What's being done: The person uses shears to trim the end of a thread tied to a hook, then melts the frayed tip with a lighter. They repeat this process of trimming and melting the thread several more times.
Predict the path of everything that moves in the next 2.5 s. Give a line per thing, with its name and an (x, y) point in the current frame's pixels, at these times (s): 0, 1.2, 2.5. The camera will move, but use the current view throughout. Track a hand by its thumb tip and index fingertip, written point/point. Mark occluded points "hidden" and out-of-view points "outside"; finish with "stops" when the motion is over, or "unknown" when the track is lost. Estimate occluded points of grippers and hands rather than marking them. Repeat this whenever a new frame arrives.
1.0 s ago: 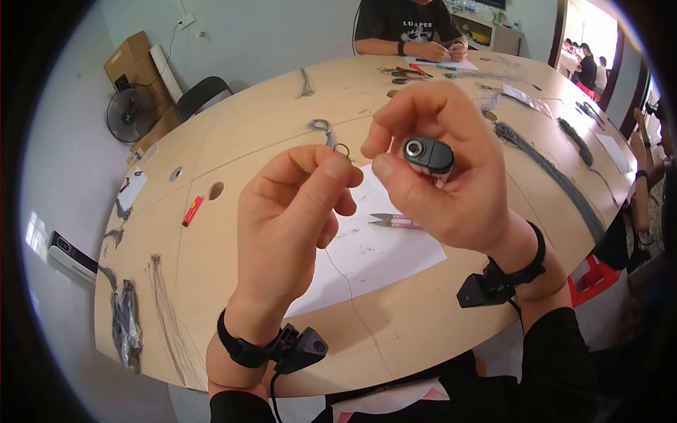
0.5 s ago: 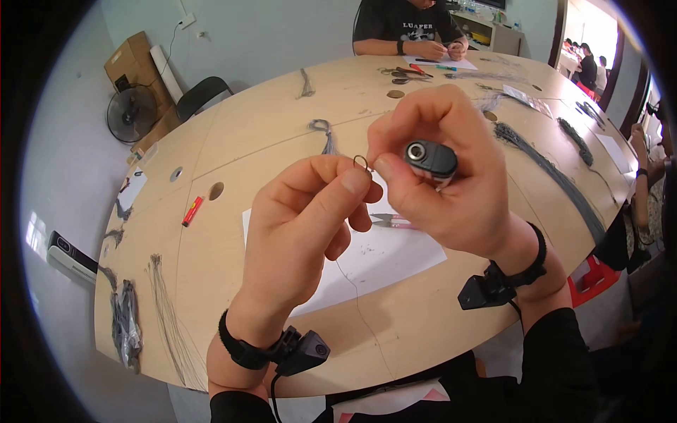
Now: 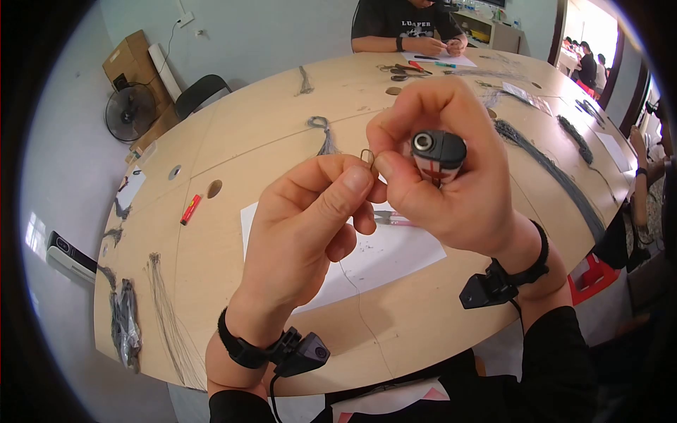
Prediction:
fishing hook with thread: (367, 158) (333, 143) (301, 133)
red and white lighter with black top: (438, 159) (394, 147) (385, 193)
left hand: (353, 168)/(372, 180) (321, 153)/(337, 164) (285, 144)/(315, 149)
right hand: (394, 163)/(395, 117) (388, 159)/(396, 143) (366, 161)/(365, 124)

